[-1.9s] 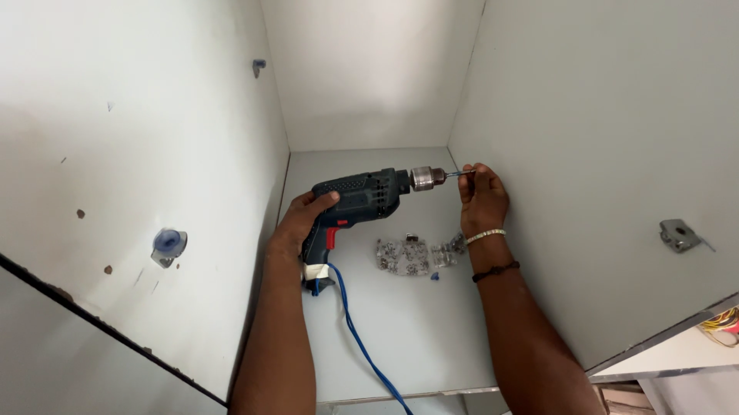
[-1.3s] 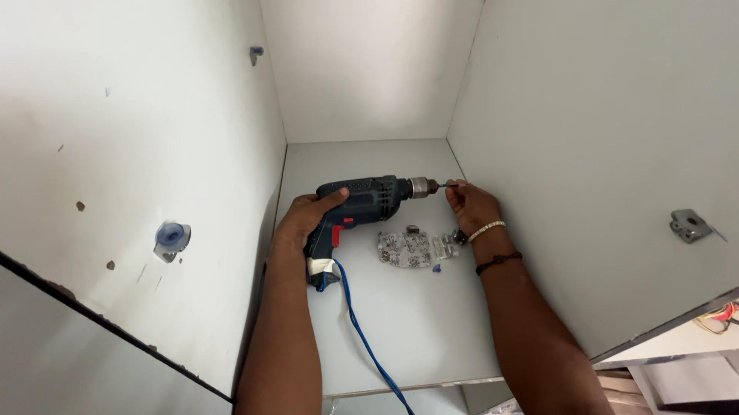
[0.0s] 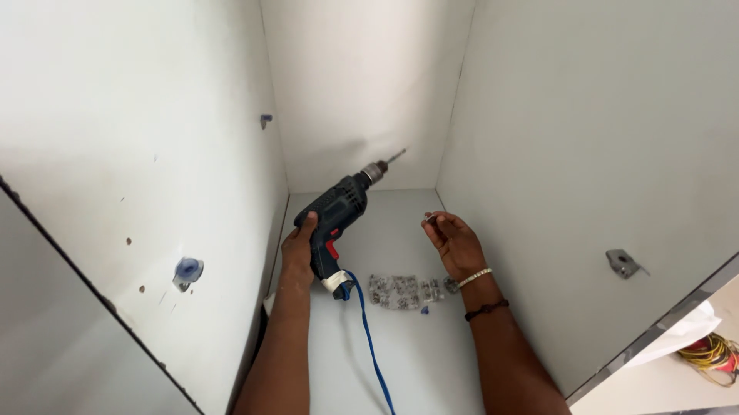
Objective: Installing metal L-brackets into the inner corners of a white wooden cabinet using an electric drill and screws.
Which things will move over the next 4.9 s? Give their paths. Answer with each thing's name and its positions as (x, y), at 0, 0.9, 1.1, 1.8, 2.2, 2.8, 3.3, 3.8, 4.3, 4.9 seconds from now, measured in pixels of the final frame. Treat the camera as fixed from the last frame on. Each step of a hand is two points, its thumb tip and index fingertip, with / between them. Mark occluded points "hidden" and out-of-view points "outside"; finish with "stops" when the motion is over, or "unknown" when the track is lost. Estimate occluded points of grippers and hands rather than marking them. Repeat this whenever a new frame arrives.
dark corded electric drill: (339, 207) (356, 126) (373, 124) (347, 115) (329, 120) (327, 125) (331, 125) (334, 132) stops
small metal L-bracket: (430, 217) (423, 148) (461, 133) (484, 95) (464, 122) (467, 114) (473, 111) (475, 109) (465, 107) (463, 103)
small metal screw: (403, 151) (419, 41) (451, 41) hidden hidden hidden hidden (401, 105) (397, 111) (405, 117)
left hand: (314, 213)/(321, 222) (347, 141)/(347, 139) (363, 137)/(361, 130) (339, 125)/(336, 113) (321, 126)/(319, 111) (323, 128)/(317, 113) (322, 136)/(315, 115) (326, 142)/(306, 118) (327, 144)/(310, 121) (329, 147)/(312, 126)
right hand: (440, 216)/(433, 217) (427, 140)/(428, 130) (466, 140)/(463, 123) (488, 94)/(495, 85) (463, 114)/(472, 112) (473, 109)/(482, 103) (482, 111)/(495, 108) (483, 107)/(497, 105) (470, 103)/(485, 101) (468, 103)/(485, 101)

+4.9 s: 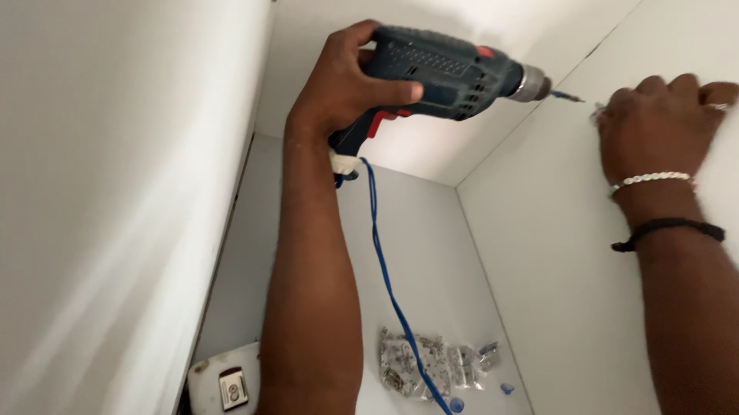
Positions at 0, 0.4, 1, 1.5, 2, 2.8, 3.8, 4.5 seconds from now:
dark corded electric drill: (433, 78) (442, 73) (447, 81) (450, 82) (432, 81) (448, 85) (462, 93) (452, 99)
small metal screw: (581, 100) (584, 101) (586, 111) (589, 110) (577, 110) (596, 108) hidden hidden
left hand: (419, 96)/(397, 47) (424, 93)/(399, 21) (429, 97)/(400, 27) (429, 103)/(404, 28) (420, 99)/(401, 49) (440, 95)/(413, 49) (456, 92)/(427, 71) (444, 101)/(426, 61)

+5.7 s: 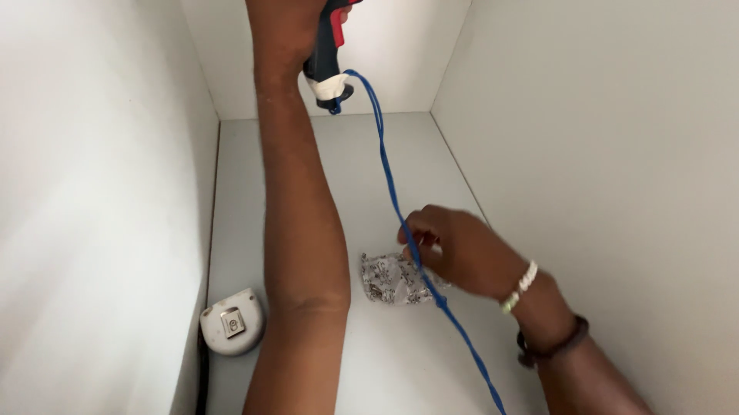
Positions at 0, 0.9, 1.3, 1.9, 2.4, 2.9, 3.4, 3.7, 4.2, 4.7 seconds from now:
dark corded electric drill: (328, 40) (327, 2) outside outside outside (356, 18) (347, 22) (342, 27) (332, 37) (337, 56)
small metal screw: hidden hidden hidden (430, 212) (459, 151) (490, 86) (523, 16) (509, 27) (499, 21) (498, 28)
left hand: outside outside outside outside (328, 5)/outside (339, 25)/outside (330, 25)/(312, 6) (321, 33)/(306, 11) (316, 38)/(302, 22) (315, 48)/(311, 55)
right hand: (409, 256)/(405, 242) (386, 310)/(383, 307) (379, 321)/(380, 318) (448, 195)/(442, 201) (532, 22)/(527, 26) (532, 12)/(517, 10) (542, 7)/outside (540, 10)/(522, 2) (530, 8)/(509, 5) (521, 14)/(505, 10)

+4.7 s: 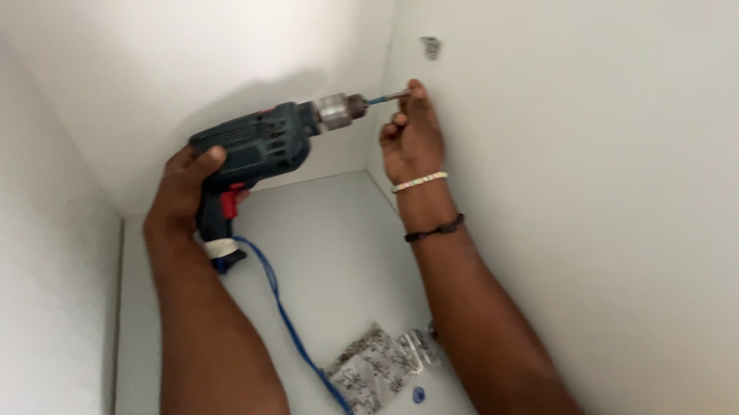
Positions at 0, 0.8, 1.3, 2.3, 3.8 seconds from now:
dark corded electric drill: (252, 148) (265, 167) (262, 164) (269, 184) (245, 259)
small metal screw: (411, 92) (399, 94) (380, 106) (385, 125) (296, 310)
left hand: (223, 149)/(228, 147) (236, 153)/(249, 183) (233, 152)/(246, 180) (235, 174)/(254, 199) (206, 243)/(202, 243)
right hand: (421, 87)/(409, 81) (409, 88)/(399, 86) (393, 93)/(382, 95) (391, 112)/(377, 114) outside

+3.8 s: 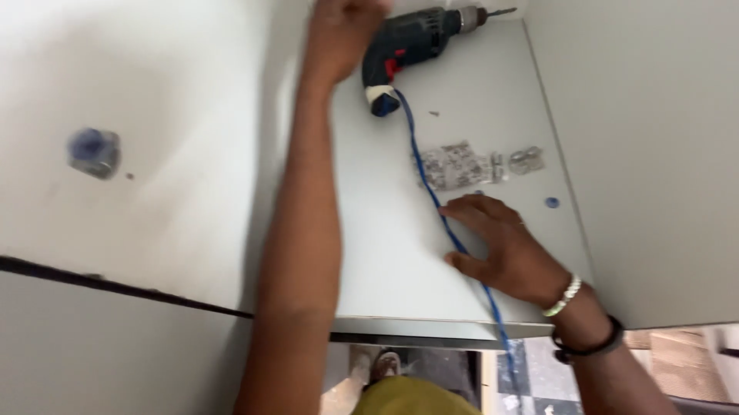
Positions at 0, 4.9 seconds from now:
left hand: (379, 4)/(373, 7) (576, 20)/(575, 25)

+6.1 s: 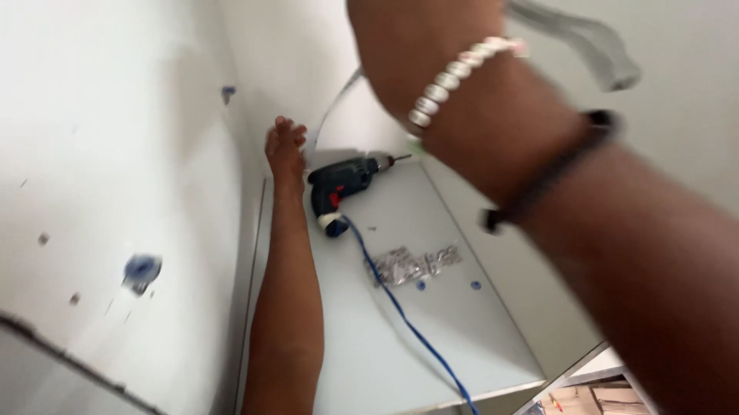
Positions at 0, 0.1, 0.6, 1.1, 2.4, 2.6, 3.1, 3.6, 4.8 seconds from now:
dark corded electric drill: (341, 182) (341, 182) (338, 152) (342, 148) (333, 110) stops
blue tape measure: (360, 123) (340, 135) (358, 156) (371, 171) stops
left hand: (282, 118)/(292, 118) (278, 133)/(300, 140) (350, 176)/(324, 177) (346, 177)/(339, 174) (334, 149)/(326, 133) (331, 148)/(321, 131) stops

